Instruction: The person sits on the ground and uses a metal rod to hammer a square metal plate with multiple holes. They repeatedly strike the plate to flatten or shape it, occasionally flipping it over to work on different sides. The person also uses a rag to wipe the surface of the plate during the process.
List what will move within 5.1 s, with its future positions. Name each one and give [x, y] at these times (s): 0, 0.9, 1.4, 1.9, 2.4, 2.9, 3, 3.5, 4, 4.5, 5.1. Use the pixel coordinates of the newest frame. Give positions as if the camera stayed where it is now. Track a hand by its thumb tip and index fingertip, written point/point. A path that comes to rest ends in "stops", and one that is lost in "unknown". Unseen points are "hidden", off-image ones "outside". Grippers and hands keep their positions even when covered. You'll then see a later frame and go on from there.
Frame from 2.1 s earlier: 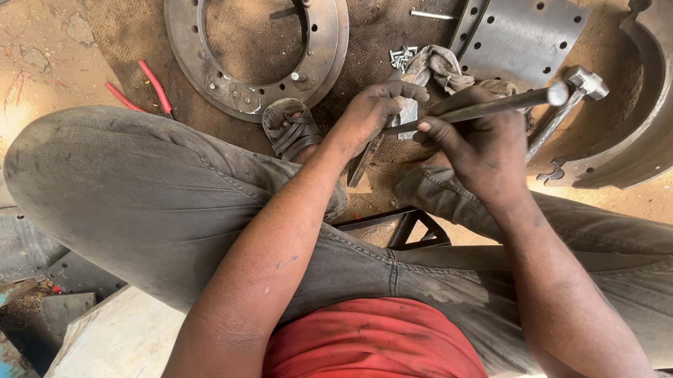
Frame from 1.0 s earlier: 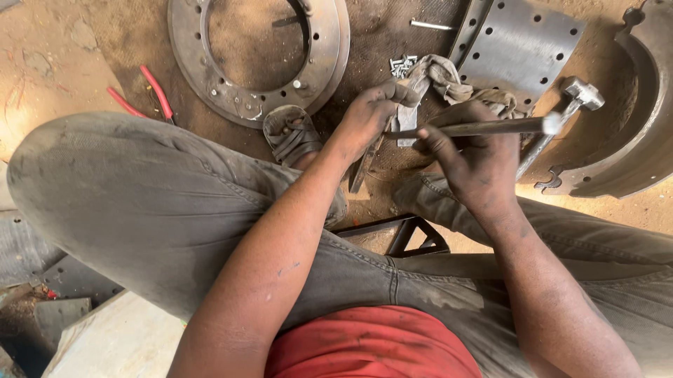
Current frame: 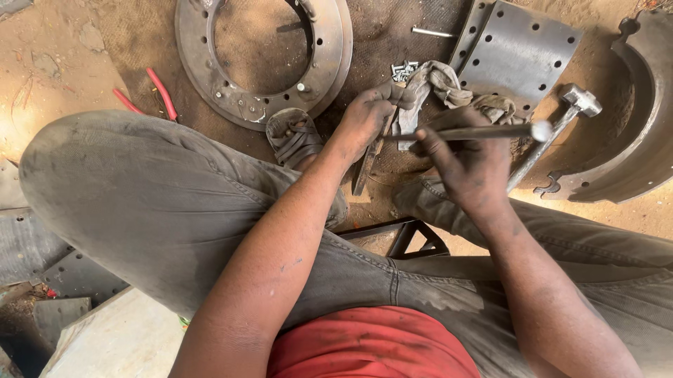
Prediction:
metal chisel rod: [468, 133] [447, 152] [441, 107] [492, 97] [532, 74] [490, 63] [475, 82] [509, 86] [495, 89] [492, 89] [499, 93]
worn metal plate with holes: [371, 158] [371, 150] [366, 117] [372, 106] [385, 97] [380, 101] [379, 103] [385, 97] stops
left hand: [388, 112]/[412, 101] [380, 105]/[398, 101] [379, 119]/[336, 69] [351, 122]/[346, 88] [358, 123]/[369, 85] [350, 133]/[356, 95] [346, 130]/[354, 92] [347, 136]/[354, 99] [352, 140]/[357, 106] stops
right hand: [425, 127]/[433, 128] [406, 152]/[417, 151] [434, 133]/[431, 124] [469, 99]/[461, 114] [524, 64]/[513, 66] [470, 68]/[471, 67] [441, 89]/[446, 86] [454, 80]/[455, 74] [439, 91]/[441, 89] [440, 95]/[435, 87] [446, 91]/[443, 82]

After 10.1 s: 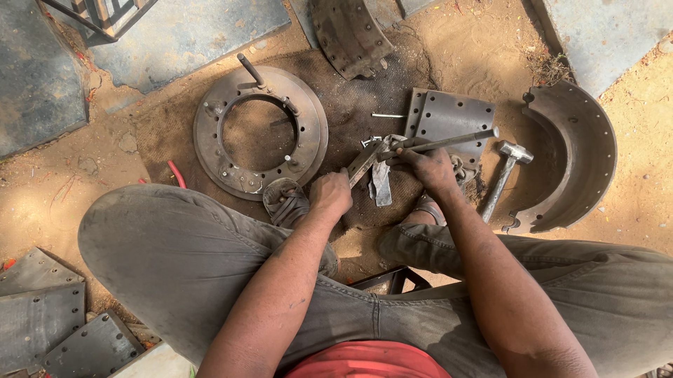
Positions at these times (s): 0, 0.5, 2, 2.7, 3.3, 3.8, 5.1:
metal chisel rod: [439, 144] [442, 144] [435, 150] [447, 132] [438, 131] [422, 147] [429, 144]
worn metal plate with holes: [363, 163] [365, 166] [367, 168] [373, 173] [371, 177] [366, 164] [366, 163]
left hand: [339, 198]/[339, 173] [339, 199]/[339, 173] [343, 201]/[342, 189] [353, 212]/[352, 182] [353, 215]/[352, 179] [347, 198]/[343, 185] [348, 198]/[343, 176]
right hand: [399, 150]/[394, 148] [404, 149]/[400, 146] [398, 153]/[397, 151] [404, 154]/[403, 155] [402, 158]/[404, 159] [389, 165]/[391, 164] [392, 156]/[392, 154]

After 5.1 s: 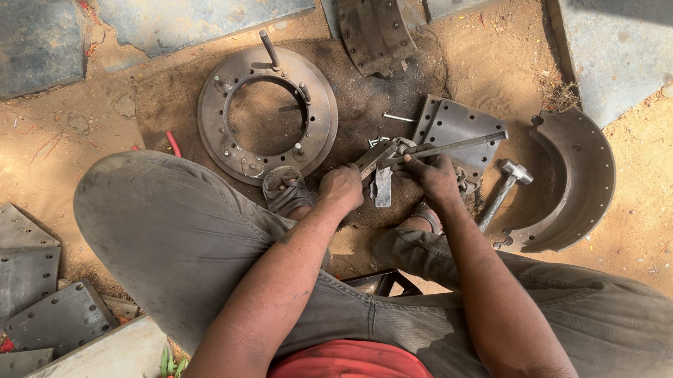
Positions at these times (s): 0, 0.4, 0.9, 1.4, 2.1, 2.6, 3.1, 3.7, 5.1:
metal chisel rod: [443, 149] [436, 152] [441, 149] [437, 150] [449, 147] [457, 146] [465, 144] [462, 145] [453, 148]
right hand: [405, 156]/[404, 154] [402, 161]/[401, 159] [404, 158]/[404, 156] [402, 162]/[403, 160] [410, 156]/[410, 152] [418, 152]/[417, 148] [424, 152]/[424, 148] [423, 150]/[423, 147] [412, 155]/[413, 151]

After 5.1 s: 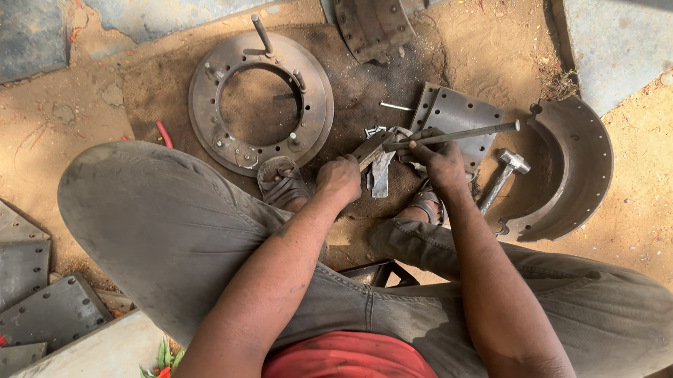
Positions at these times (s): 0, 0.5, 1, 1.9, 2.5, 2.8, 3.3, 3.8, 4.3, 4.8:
metal chisel rod: [452, 136] [444, 137] [434, 140] [439, 141] [440, 144] [430, 146] [454, 139] [461, 137] stops
right hand: [411, 144]/[411, 140] [403, 146]/[403, 144] [398, 151]/[398, 148] [407, 147]/[404, 146] [412, 146]/[408, 145] [400, 151]/[398, 151] [420, 140]/[418, 137] stops

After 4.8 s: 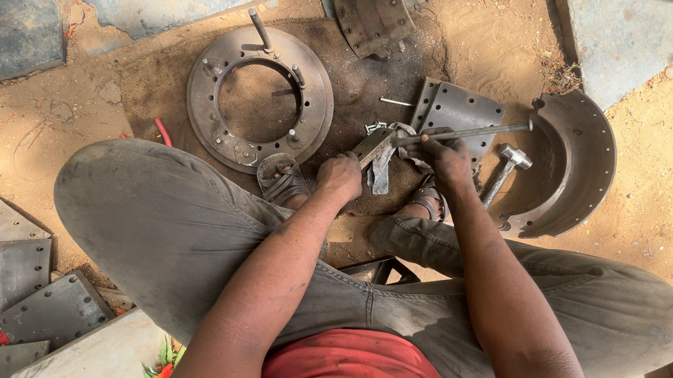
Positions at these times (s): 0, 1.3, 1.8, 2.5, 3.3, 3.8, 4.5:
metal chisel rod: [463, 133] [409, 154] [408, 156] [409, 156] [402, 160] [412, 150] [397, 160]
worn metal plate with holes: [371, 148] [361, 159] stops
left hand: [348, 185]/[345, 154] [361, 155]/[347, 160] stops
right hand: [424, 137]/[423, 135] [372, 169]/[370, 164] [369, 174]/[366, 169] [372, 173]/[368, 169] [368, 177]/[366, 172] [375, 170]/[371, 164] [364, 181]/[364, 172]

